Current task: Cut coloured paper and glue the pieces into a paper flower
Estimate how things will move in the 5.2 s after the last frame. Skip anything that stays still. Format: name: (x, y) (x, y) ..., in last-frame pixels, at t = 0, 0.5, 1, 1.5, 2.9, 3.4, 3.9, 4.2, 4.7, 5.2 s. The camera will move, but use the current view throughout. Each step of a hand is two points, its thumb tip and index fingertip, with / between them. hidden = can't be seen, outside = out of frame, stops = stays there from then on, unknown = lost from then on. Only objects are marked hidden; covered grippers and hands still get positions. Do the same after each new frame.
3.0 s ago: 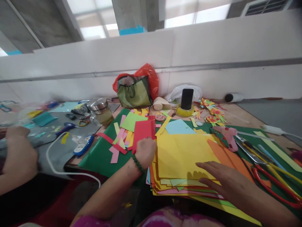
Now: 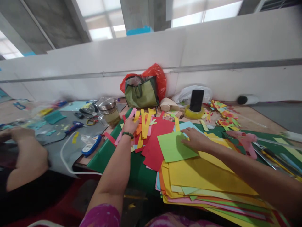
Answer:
yellow paper strip: hidden (134, 126) (178, 123) (194, 137) (190, 127) (199, 130) (184, 129) (182, 127) (179, 125) (180, 129)
pink paper strip: hidden (127, 122) (164, 128) (182, 155) (168, 146) (165, 134) stops
right hand: (182, 140)/(180, 133) (179, 144)/(176, 140) (183, 119)/(179, 122) (194, 126)/(195, 123) (211, 117)/(210, 117) (212, 119)/(208, 119) (189, 137)/(186, 135) (187, 137)/(182, 138) (185, 135)/(191, 135) (186, 141)/(189, 135)

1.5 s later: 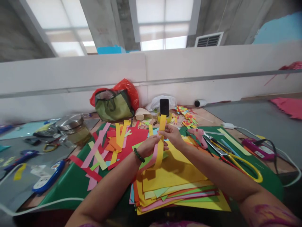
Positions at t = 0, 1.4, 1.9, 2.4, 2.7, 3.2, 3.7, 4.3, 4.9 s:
yellow paper strip: (161, 141) (158, 133) (163, 134) (152, 136) (151, 134) (149, 133) (150, 136) (150, 138) (152, 140)
pink paper strip: (150, 160) (140, 156) (135, 144) stops
left hand: (164, 134)/(165, 139) (155, 136)/(154, 140) (166, 145)/(165, 143) (154, 130)/(158, 135) (153, 131)/(158, 133) (155, 132)/(155, 131) (151, 132)/(150, 130) (149, 132)/(150, 130) (154, 133)/(155, 132)
right hand: (158, 132)/(161, 129) (172, 122)/(172, 122) (169, 124)/(168, 124) (155, 142)/(153, 142) (155, 143)/(151, 144) (153, 141)/(160, 140) (155, 146)/(158, 141) (155, 149)/(157, 142) (155, 145)/(157, 137)

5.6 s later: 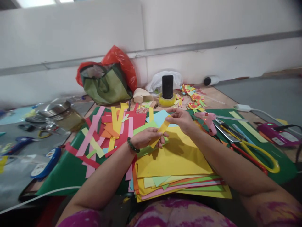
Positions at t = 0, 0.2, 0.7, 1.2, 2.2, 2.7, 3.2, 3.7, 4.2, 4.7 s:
yellow paper strip: (161, 131) (162, 129) (162, 126) (155, 134) (156, 135) (156, 135) (156, 135) (159, 136) (159, 137) (165, 146)
yellow utility knife: (229, 130) (229, 130) (229, 130) (229, 130) (241, 129) (247, 128) (228, 135) (201, 144) (201, 144) (192, 142)
left hand: (165, 133)/(167, 137) (165, 133)/(166, 137) (160, 133)/(161, 138) (164, 130)/(164, 138) (165, 129)/(164, 136) (164, 129)/(165, 135) (163, 126)/(164, 135) (164, 127)/(164, 140) (163, 128)/(166, 141) (173, 138)/(174, 150)
right hand: (165, 119)/(167, 112) (168, 116)/(171, 110) (168, 115)/(169, 110) (161, 118)/(162, 116) (223, 126)/(224, 128) (234, 123)/(235, 123) unknown

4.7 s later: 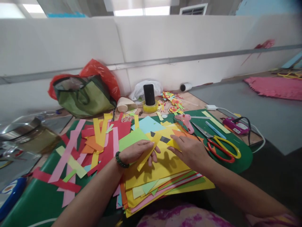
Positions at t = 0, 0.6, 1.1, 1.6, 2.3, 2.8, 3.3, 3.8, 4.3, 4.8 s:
yellow paper strip: (150, 151) (144, 147) (137, 135) (144, 140) (143, 138) (144, 136) (145, 130) (142, 140) (149, 142) (149, 137)
yellow utility knife: (173, 143) (186, 133) (169, 148) stops
left hand: (156, 142)/(159, 154) (152, 138)/(154, 147) (139, 129)/(143, 131) (149, 134)/(151, 137) (147, 135)/(150, 138) (145, 129)/(149, 139) (141, 129)/(144, 137) (145, 132)/(148, 136) (150, 142)/(155, 144) (152, 139)/(151, 143)
right hand: (169, 145)/(172, 136) (180, 134)/(185, 132) (168, 150)/(174, 151) (146, 129)/(147, 122) (145, 125)/(150, 124) (147, 124)/(150, 125) (154, 117)/(155, 119) (145, 151)/(144, 153) (148, 136)/(154, 136) (147, 136)/(153, 131)

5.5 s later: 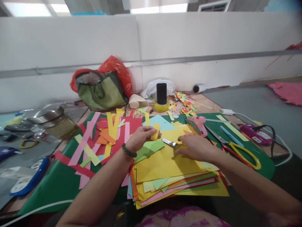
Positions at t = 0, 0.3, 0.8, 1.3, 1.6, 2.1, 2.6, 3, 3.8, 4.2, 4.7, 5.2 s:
yellow paper strip: (156, 131) (158, 129) (163, 135) (158, 129) (154, 124) (158, 126) (163, 128) (149, 134) (144, 138) (148, 136) (160, 130) (163, 134)
yellow utility knife: (179, 147) (181, 147) (190, 153) (181, 147) (188, 140) (181, 141) (181, 137) (184, 142) hidden hidden (185, 148) (185, 148)
short yellow paper strip: hidden hidden hidden hidden hidden hidden hidden (144, 118) (136, 126) (137, 127) stops
left hand: (160, 129)/(159, 135) (161, 128)/(161, 132) (165, 134)/(165, 127) (159, 129)/(155, 131) (154, 124)/(150, 126) (159, 126)/(154, 128) (163, 129)/(158, 131) (145, 119)/(141, 121) (137, 127)/(135, 125) (152, 122)/(149, 133) (161, 130)/(161, 137) (166, 135)/(165, 142)
right hand: (174, 148)/(178, 144) (176, 142)/(177, 135) (167, 141)/(172, 145) (179, 148)/(183, 143) (186, 145)/(188, 143) (179, 144)/(182, 139) (180, 140)/(182, 137) (184, 145)/(188, 144) (149, 140)/(148, 142) (155, 137)/(152, 138) (163, 135)/(163, 139) (162, 130)/(167, 124)

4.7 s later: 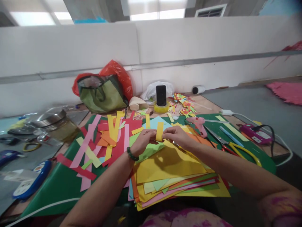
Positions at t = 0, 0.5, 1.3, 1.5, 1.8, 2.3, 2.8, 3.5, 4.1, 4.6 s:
yellow paper strip: (159, 132) (163, 135) (163, 138) (164, 136) (162, 134) (161, 133) (160, 134) (169, 142) (161, 136) (162, 138)
yellow utility knife: (183, 148) (183, 148) (183, 148) (183, 148) (182, 147) (182, 147) (182, 146) (190, 150) (192, 143) (189, 147)
left hand: (161, 131)/(161, 138) (166, 136)/(165, 143) (168, 137)/(165, 146) (167, 134)/(164, 140) (164, 131)/(164, 143) (164, 137)/(160, 140) (163, 134)/(163, 139) (171, 146)/(165, 153) (162, 138)/(163, 142) (163, 138)/(164, 143)
right hand: (163, 136)/(163, 140) (162, 131)/(166, 126) (165, 132)/(166, 129) (167, 129)/(167, 127) (164, 142)/(161, 141) (161, 146)/(159, 144) (180, 149)/(185, 146) (174, 138)/(173, 131) (190, 146)/(189, 141) (186, 150)/(187, 144)

